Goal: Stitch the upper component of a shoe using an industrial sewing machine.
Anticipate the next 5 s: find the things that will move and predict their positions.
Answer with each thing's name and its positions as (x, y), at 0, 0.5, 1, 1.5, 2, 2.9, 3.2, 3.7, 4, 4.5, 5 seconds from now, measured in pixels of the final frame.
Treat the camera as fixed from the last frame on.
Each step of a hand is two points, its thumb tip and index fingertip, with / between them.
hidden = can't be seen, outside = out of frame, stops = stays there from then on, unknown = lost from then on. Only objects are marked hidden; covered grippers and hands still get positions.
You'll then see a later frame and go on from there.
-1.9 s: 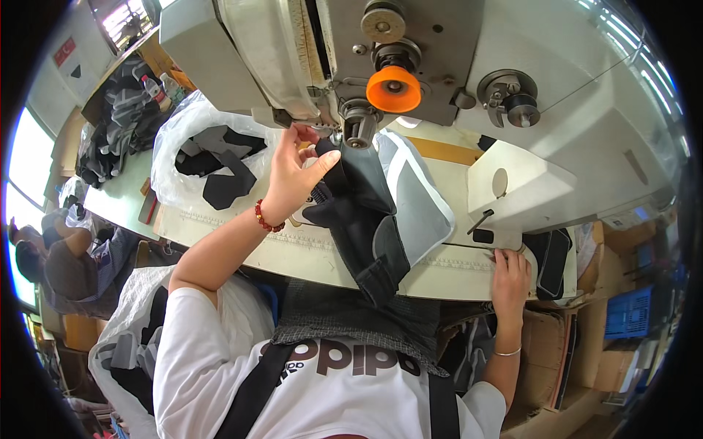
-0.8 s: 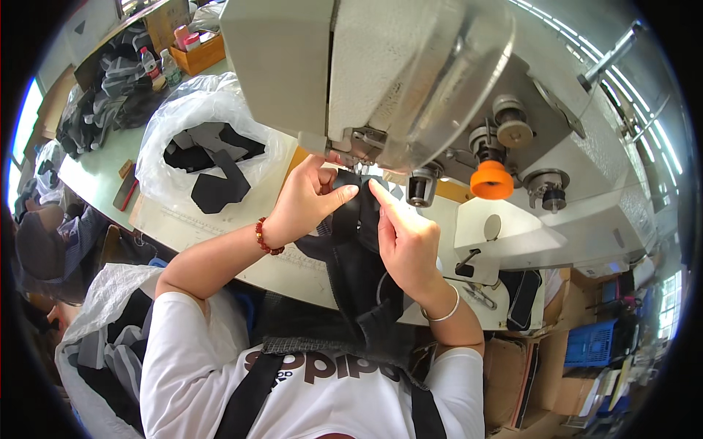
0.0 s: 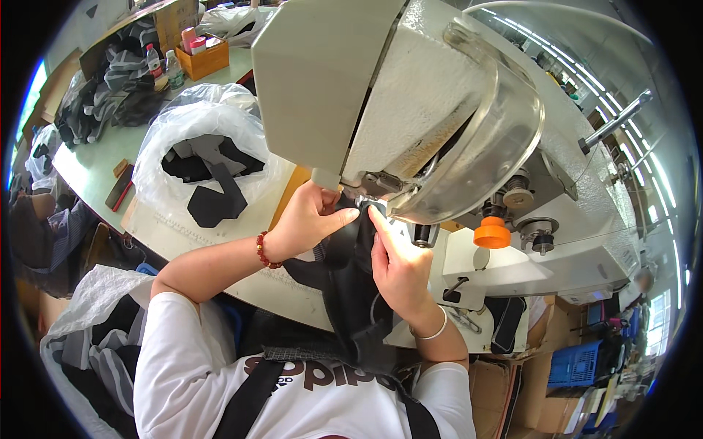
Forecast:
left hand: (354, 212)/(337, 217) (356, 210)/(357, 181) (356, 208)/(355, 187) (350, 209)/(344, 169) (341, 186)/(346, 170) (328, 193)/(328, 192) (325, 196)/(326, 194) (344, 204)/(339, 200) (346, 206)/(340, 204) (351, 210)/(355, 204) (348, 208)/(348, 206)
right hand: (380, 237)/(370, 212) (380, 233)/(372, 208) (378, 232)/(372, 204) (375, 234)/(372, 203) (372, 231)/(367, 202) (364, 230)/(361, 199) (392, 254)/(394, 227) (623, 284)/(617, 276) (639, 263)/(629, 261) (642, 253)/(637, 249) (463, 322)/(470, 313)

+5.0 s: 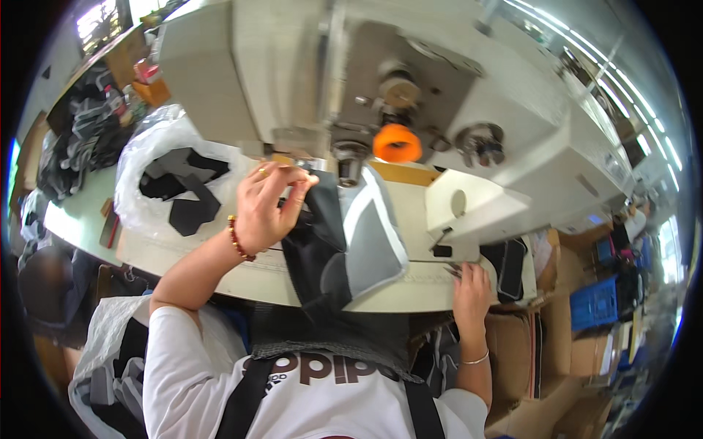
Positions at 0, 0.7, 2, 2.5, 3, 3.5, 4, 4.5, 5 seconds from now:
metal thread snips: (457, 272) (344, 194) (334, 183) (309, 222) (387, 269) (393, 226) (348, 199) (362, 198) (363, 196)
left hand: (304, 180)/(302, 178) (300, 175)/(295, 173) (304, 176)/(298, 177) (305, 198)/(298, 201) (303, 203)/(315, 189) (310, 196)/(307, 187) (306, 192)/(307, 187) (294, 176)/(295, 165) (294, 178)/(295, 165)
right hand: (461, 276)/(466, 265) (346, 202)/(355, 192) (331, 195)/(346, 184) (320, 187)/(303, 171) (367, 245)/(365, 246) (386, 235)/(397, 204) (346, 207)/(359, 199) (356, 207)/(369, 194) (355, 206)/(368, 188)

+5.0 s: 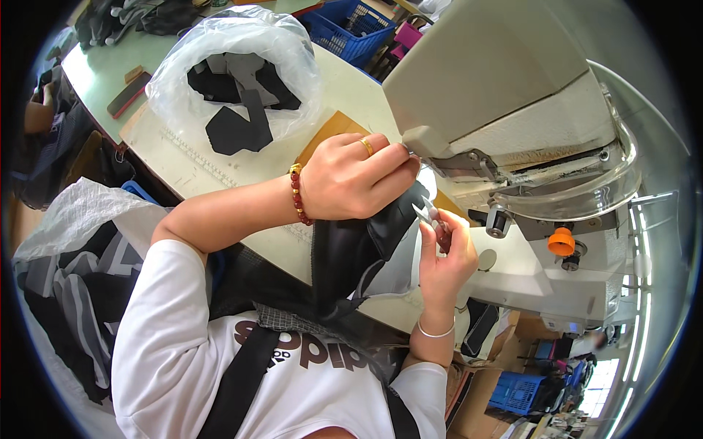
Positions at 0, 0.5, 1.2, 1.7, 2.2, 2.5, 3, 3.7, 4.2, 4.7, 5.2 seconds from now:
metal thread snips: (429, 217) (430, 217) (437, 215) (445, 191) (434, 233) (432, 218) (438, 221) (451, 228) (452, 228) hidden hidden
left hand: (391, 170)/(406, 161) (394, 173)/(406, 160) (394, 175)/(407, 162) (401, 171)/(415, 158) (409, 202)/(420, 191) (406, 187)/(412, 179) (400, 179)/(408, 171) (407, 174)/(408, 164) unknown
right hand: (418, 221)/(436, 212) (420, 223)/(438, 214) (422, 219)/(444, 209) (433, 174)/(435, 176) (417, 198)/(419, 199) (415, 186)/(418, 182) (418, 185)/(422, 183) (431, 194)/(433, 188) (433, 192)/(436, 186) (444, 189)/(444, 185) (429, 200)/(432, 199)

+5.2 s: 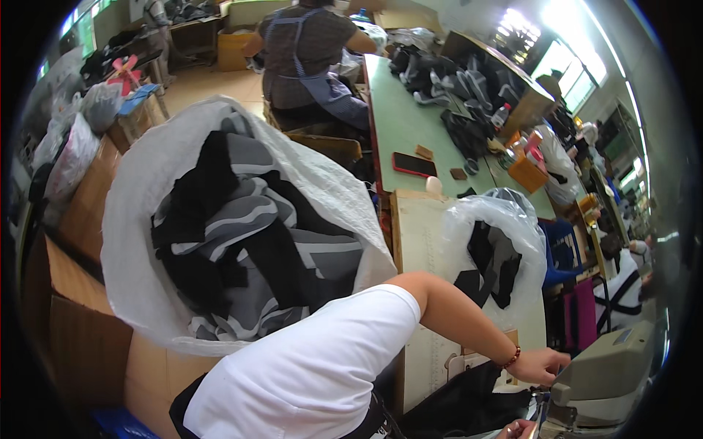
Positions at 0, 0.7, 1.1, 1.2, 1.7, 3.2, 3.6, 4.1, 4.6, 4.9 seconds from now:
black and grey shoe upper: (461, 406) (461, 406) (464, 419) (466, 420) (469, 415) (452, 424) (457, 423) (456, 423) (460, 423) (457, 428)
left hand: (557, 383)/(553, 378) (539, 388)/(552, 378) (514, 401)/(531, 380) (520, 401)/(536, 380) (516, 364)/(531, 361) (502, 393)/(511, 398) stops
right hand: (515, 422)/(518, 422) (515, 430)/(517, 431) outside outside outside (478, 424)/(495, 409) (486, 427)/(498, 413) (484, 425)/(498, 412) (500, 422)/(516, 409) (489, 421)/(513, 414)

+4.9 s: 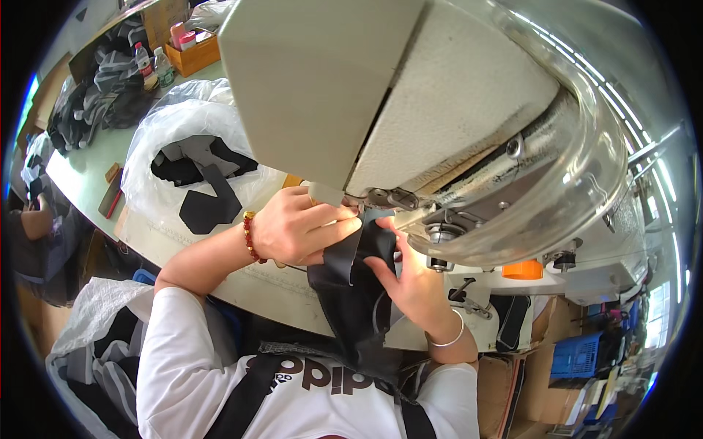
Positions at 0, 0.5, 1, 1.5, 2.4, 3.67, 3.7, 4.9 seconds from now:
black and grey shoe upper: (360, 296) (370, 295) (368, 298) (368, 292) (361, 295) (368, 298) (369, 298) (373, 288)
black fabric strip with wide end: (341, 258) (290, 267) (301, 295) (306, 291) (313, 281) (300, 267) (298, 268) (326, 255)
left hand: (334, 236)/(352, 229) (325, 231)/(337, 217) (332, 257)/(342, 244) (341, 249)/(347, 242) (341, 240)/(346, 229) (329, 239)/(339, 226) (330, 239)/(340, 225) (341, 230)/(358, 222)
right hand: (376, 254)/(384, 223) (391, 245)/(384, 231) (391, 245)/(383, 228) (389, 251)/(386, 228) (396, 243)/(398, 226) (394, 236)/(394, 206) (393, 237)/(392, 206) (407, 224)/(419, 216)

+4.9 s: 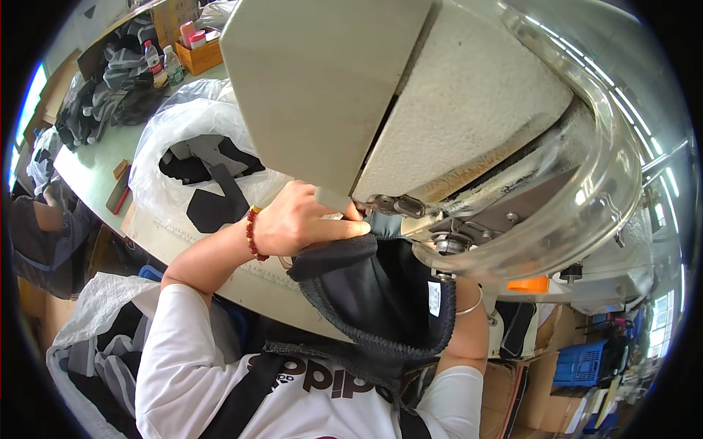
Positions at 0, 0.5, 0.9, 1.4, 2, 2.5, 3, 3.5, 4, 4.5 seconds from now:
black and grey shoe upper: (379, 291) (371, 288) (394, 275) (403, 268) (369, 273) (365, 268) (371, 271) (371, 273) (379, 269) (370, 272)
black fabric strip with wide end: (332, 258) (321, 240) (314, 215) (323, 217) (320, 220) (325, 210) (319, 224) (324, 249) (328, 275) (327, 266)
left hand: (348, 233)/(365, 225) (352, 233)/(348, 210) (349, 250)/(355, 216) (365, 251)/(366, 227) (361, 245)/(376, 234) (362, 233)/(372, 229) (332, 217)/(336, 196) (329, 235)/(346, 221) (321, 266)/(347, 246) (324, 260)/(349, 240)
right hand: (415, 227)/(427, 220) (421, 216)/(417, 211) (423, 224)/(428, 220) (508, 257)/(498, 241) (390, 267)/(382, 245) (382, 256)/(375, 237) (375, 251)/(373, 242) (372, 254)/(372, 251) (370, 266)/(374, 258) (375, 258)/(374, 248)

